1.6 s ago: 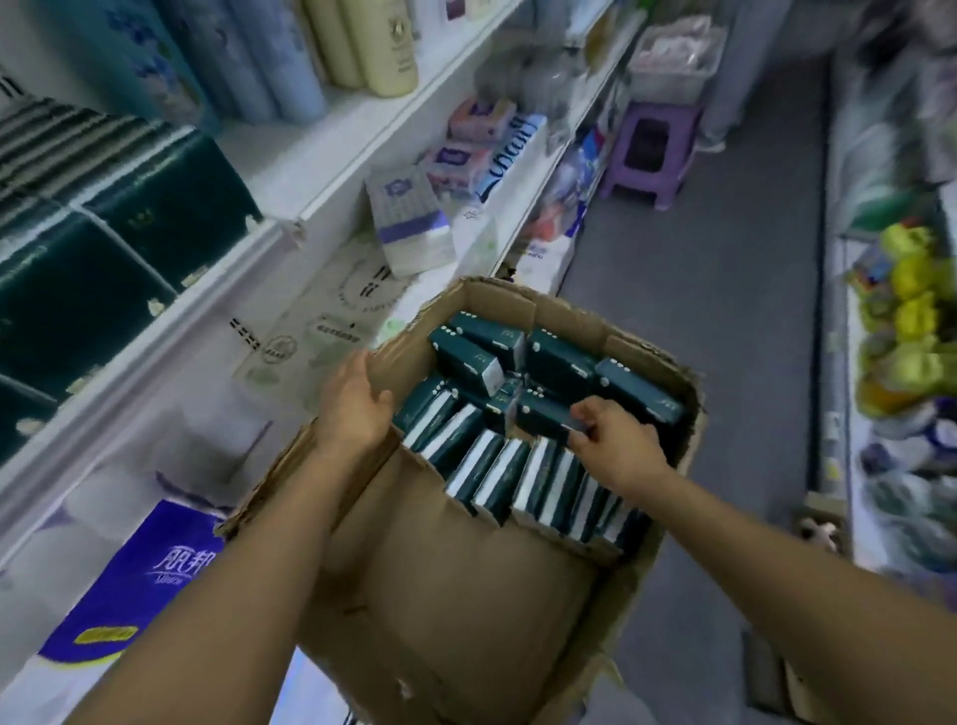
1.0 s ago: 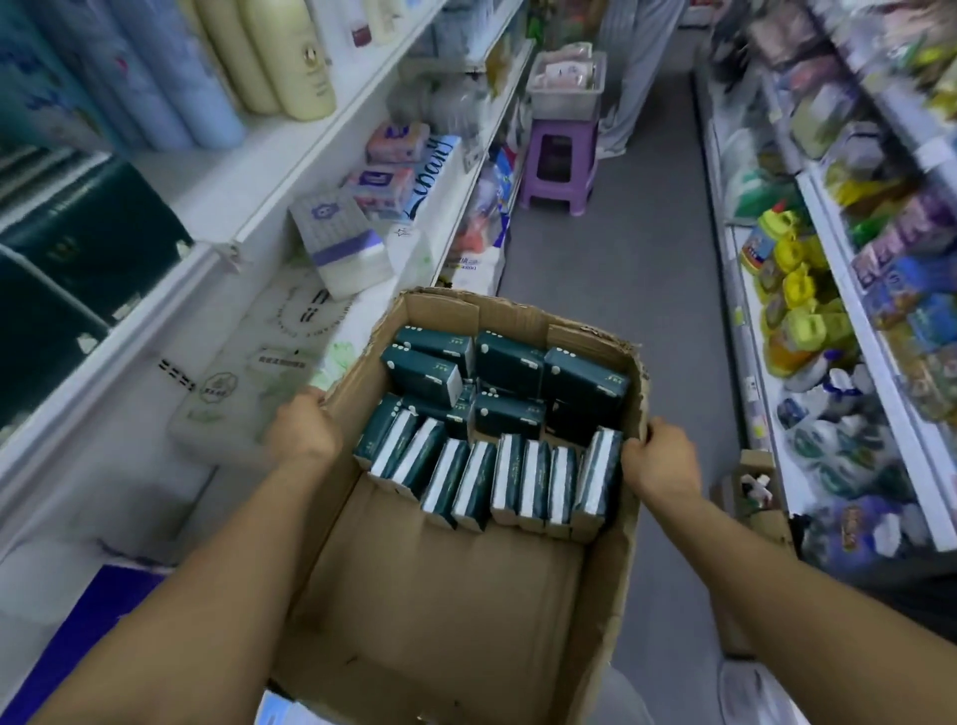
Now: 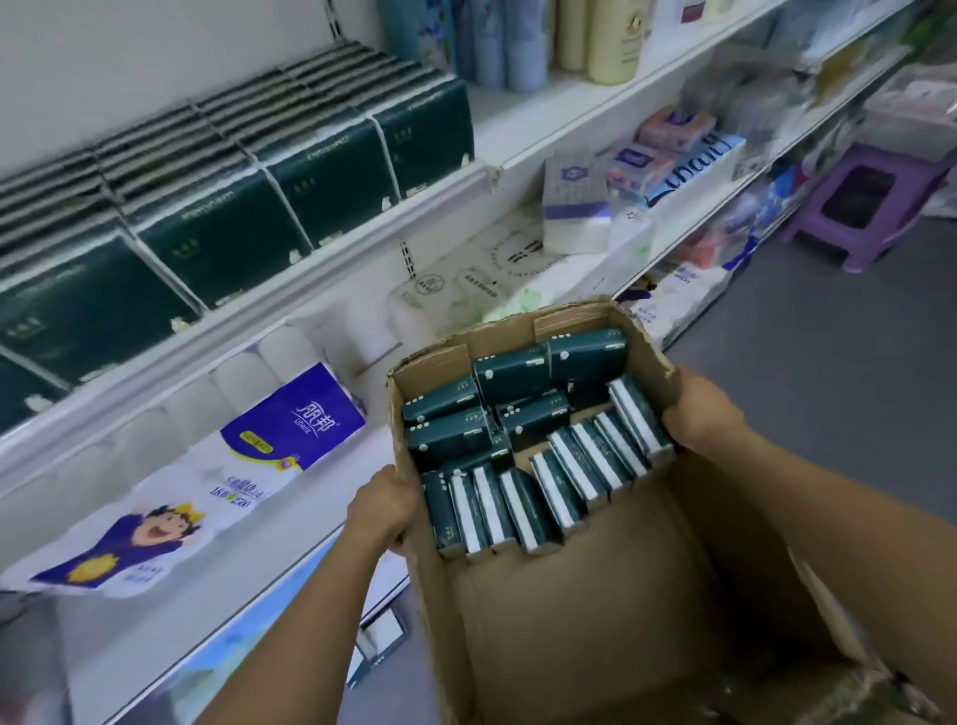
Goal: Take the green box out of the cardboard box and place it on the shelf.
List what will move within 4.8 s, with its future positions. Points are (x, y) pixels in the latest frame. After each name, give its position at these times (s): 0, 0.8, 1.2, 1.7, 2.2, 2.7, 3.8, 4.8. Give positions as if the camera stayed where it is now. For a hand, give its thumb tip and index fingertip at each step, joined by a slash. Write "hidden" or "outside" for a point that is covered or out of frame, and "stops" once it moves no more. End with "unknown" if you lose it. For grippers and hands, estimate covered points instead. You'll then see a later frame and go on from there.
open cardboard box: (598, 538) (604, 482) (565, 468) (563, 512) stops
dark green tissue pack: (449, 435) (449, 435) (432, 439) (440, 426) (347, 419) (108, 524) outside outside
left hand: (414, 476)/(411, 489) (424, 489)/(412, 482) (409, 471)/(401, 460) (358, 447)/(358, 429) (349, 438)/(344, 429) (128, 513)/(99, 435) outside outside
right hand: (666, 412)/(662, 382) (500, 433)/(486, 391) (474, 438)/(460, 411) (480, 393)/(484, 380) (413, 439)/(404, 413) (206, 455)/(206, 411) outside outside

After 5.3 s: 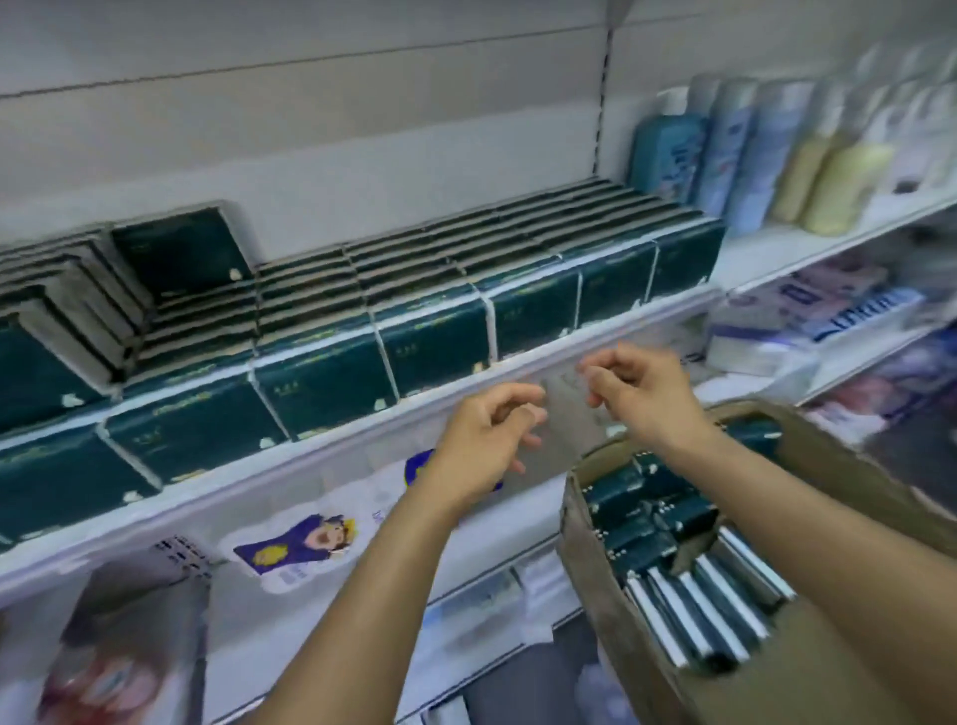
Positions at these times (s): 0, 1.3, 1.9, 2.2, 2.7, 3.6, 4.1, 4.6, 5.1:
open cardboard box: (748, 576) (815, 572) (545, 459) (545, 459) (545, 459) (545, 459) (545, 459) (812, 592) (831, 614)
dark green tissue pack: (613, 489) (638, 499) (640, 429) (563, 388) (310, 264) (194, 263) (185, 254) stops
left hand: (529, 408)/(547, 396) (627, 547)/(591, 494) (625, 455)/(601, 424) (519, 384)/(526, 337) (200, 231)/(183, 183) (135, 252)/(145, 221) (378, 265)/(395, 251) (612, 495)/(590, 466) (639, 574)/(606, 495)
right hand: (591, 370)/(582, 378) (656, 478)/(660, 484) (657, 475)/(628, 448) (614, 372)/(576, 361) (345, 260)/(362, 260) (219, 249)/(244, 228) (424, 249)/(425, 268) (654, 407)/(651, 427) (735, 610)/(739, 619)

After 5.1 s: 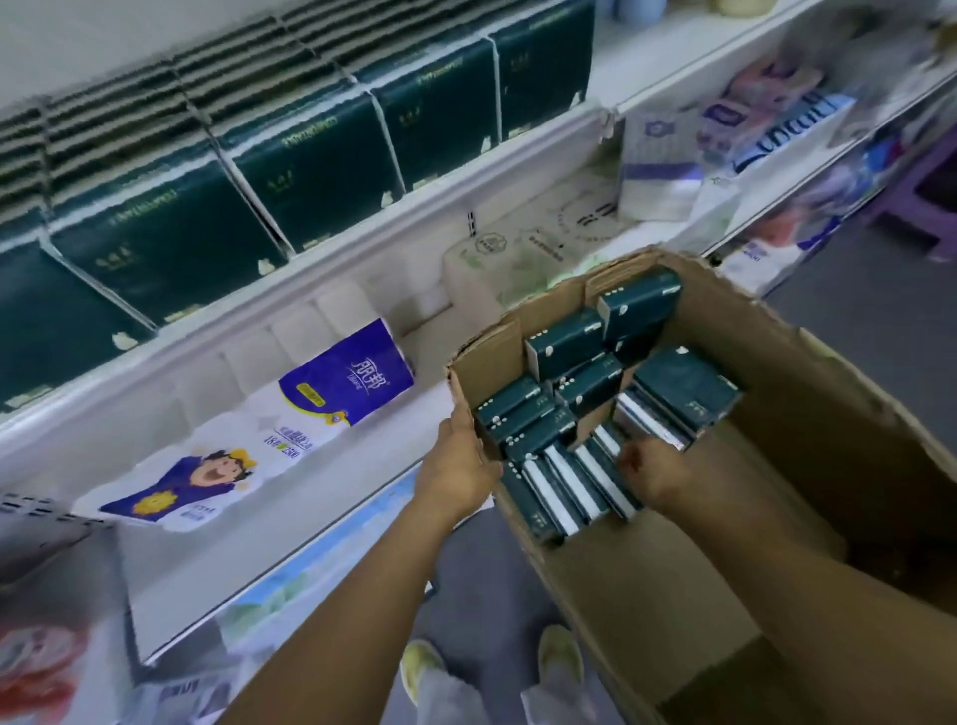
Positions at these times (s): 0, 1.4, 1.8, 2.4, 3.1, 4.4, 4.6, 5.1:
open cardboard box: (688, 486) (669, 467) (669, 467) (669, 467) (669, 467) (669, 467) (673, 487) (659, 478)
dark green tissue pack: (607, 477) (460, 307) (231, 241) outside outside hidden hidden hidden
left hand: (513, 469)/(481, 389) (414, 331)/(405, 325) (166, 282)/(153, 246) outside outside (473, 386)/(430, 333) (507, 447)/(469, 375) (511, 453)/(460, 375)
right hand: (624, 473)/(625, 482) (506, 368)/(499, 311) (308, 196)/(328, 170) outside outside (513, 270)/(516, 283) (558, 405)/(564, 408) (571, 521)/(584, 498)

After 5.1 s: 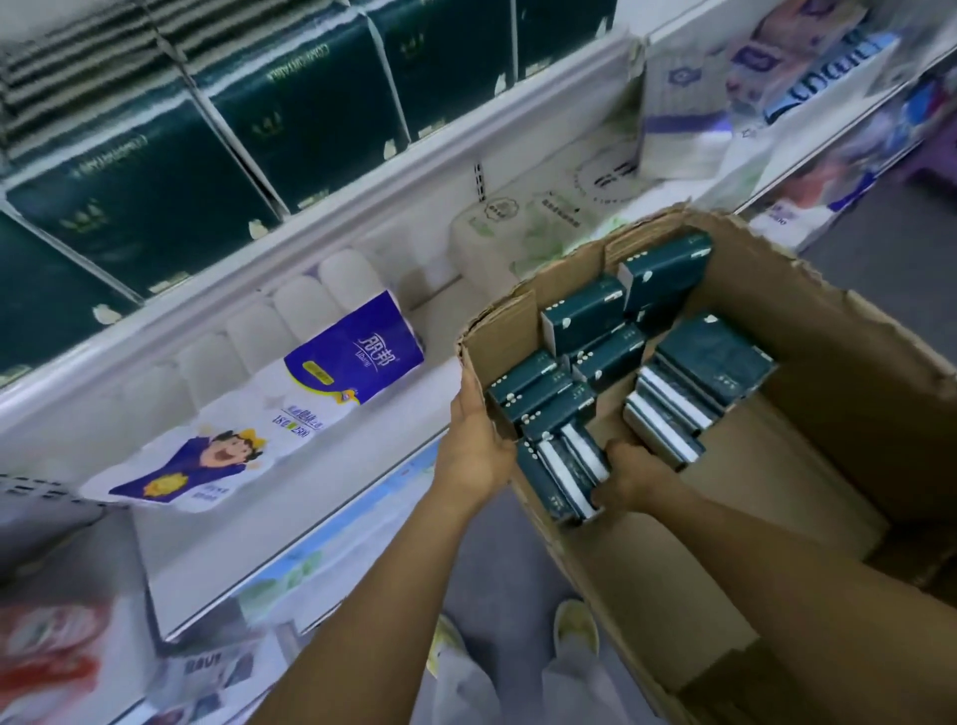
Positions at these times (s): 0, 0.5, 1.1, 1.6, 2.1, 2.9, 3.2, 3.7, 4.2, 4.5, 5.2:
open cardboard box: (703, 456) (718, 447) (696, 429) stops
dark green tissue pack: (588, 454) (592, 363) (375, 215) (28, 267) outside outside outside stops
dark green tissue pack: (565, 477) (565, 477) (565, 477) (565, 477) (565, 477) (565, 477) (565, 477) (565, 477) (565, 477) (567, 471) (580, 368)
left hand: (530, 429)/(474, 348) (495, 397)/(468, 366) (344, 265)/(332, 238) (5, 190)/outside outside outside outside (338, 220)/(361, 181) (528, 424)/(517, 364) (538, 439)/(520, 376) (524, 352)/(514, 342)
right hand: (592, 498)/(605, 474) (618, 367)/(624, 361) (431, 289)/(431, 207) (12, 201)/outside outside outside outside (424, 98)/(420, 140) (592, 437)/(594, 443) (563, 516)/(585, 482) (598, 394)/(598, 358)

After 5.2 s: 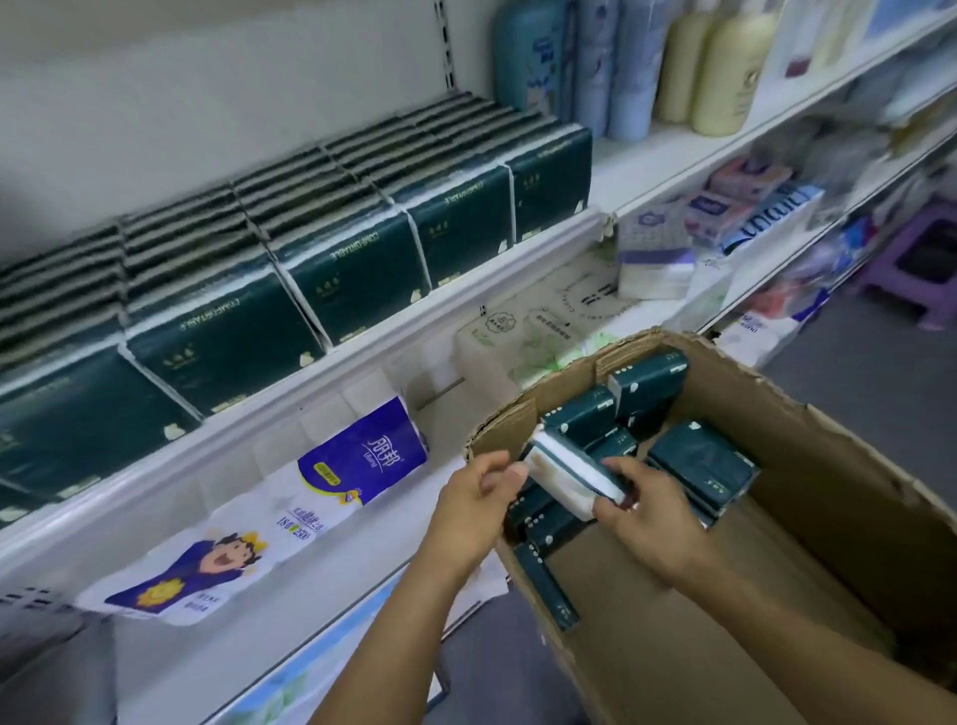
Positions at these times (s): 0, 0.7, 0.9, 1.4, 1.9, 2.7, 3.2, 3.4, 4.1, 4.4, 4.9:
open cardboard box: (710, 538) (710, 538) (710, 538) (710, 538) (710, 538) (710, 538) (710, 538) (691, 547) (675, 536) (684, 542) (688, 511)
dark green tissue pack: (576, 472) (381, 377) (282, 410) outside outside outside stops
dark green tissue pack: (546, 584) (546, 584) (546, 584) (546, 584) (546, 584) (546, 584) (546, 584) (546, 584) (541, 576) (578, 582) (508, 427)
left hand: (525, 460)/(516, 449) (325, 389)/(334, 346) (240, 354)/(223, 294) outside outside outside (412, 416)/(411, 397) (508, 493)/(479, 444) (523, 556)/(487, 465) (528, 544)/(489, 470) (464, 437)/(448, 441)
right hand: (593, 498)/(592, 463) (448, 307)/(449, 279) (285, 320)/(279, 294) outside outside outside (464, 331)/(449, 327) (558, 430)/(549, 427) (546, 606)/(559, 577) (585, 560)/(587, 540) (556, 421)/(531, 417)

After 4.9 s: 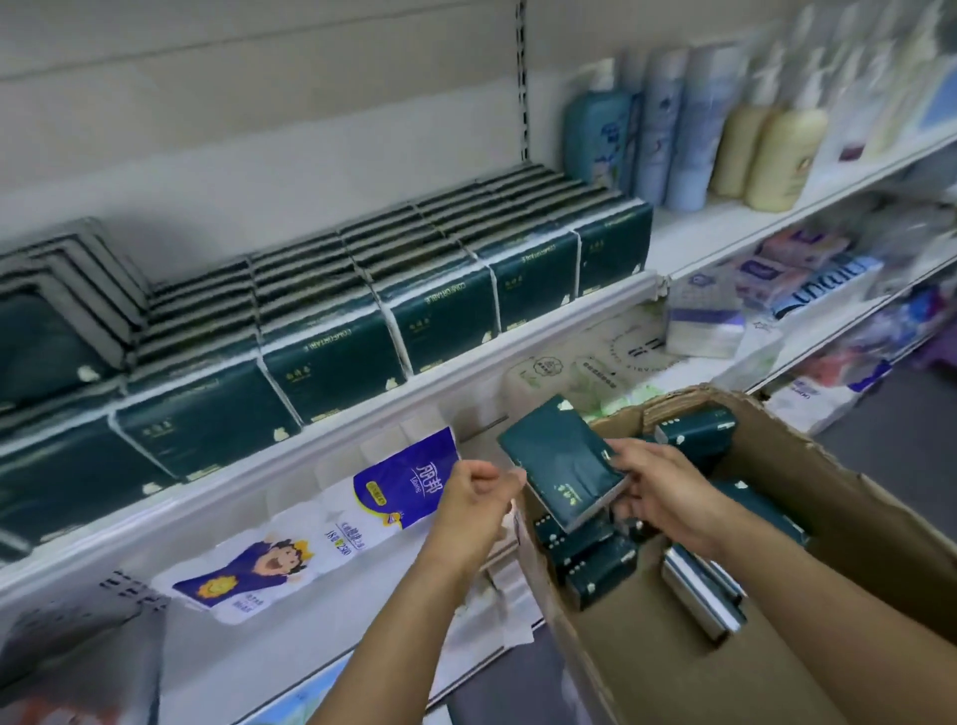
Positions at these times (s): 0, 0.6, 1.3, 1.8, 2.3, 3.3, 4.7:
dark green tissue pack: (562, 462) (367, 423) (76, 361) (93, 364) (38, 378) stops
dark green tissue pack: (601, 570) (601, 570) (601, 570) (601, 570) (601, 570) (601, 570) (597, 454)
left hand: (522, 466)/(505, 469) (290, 429)/(293, 376) outside outside (47, 325)/(46, 286) (557, 537)/(526, 472) (510, 482)/(519, 467)
right hand: (605, 461)/(582, 455) (370, 405)/(363, 396) (14, 359)/(34, 339) (7, 360)/(52, 323) (174, 295)/(178, 316) (613, 532)/(612, 535) (596, 493)/(585, 477)

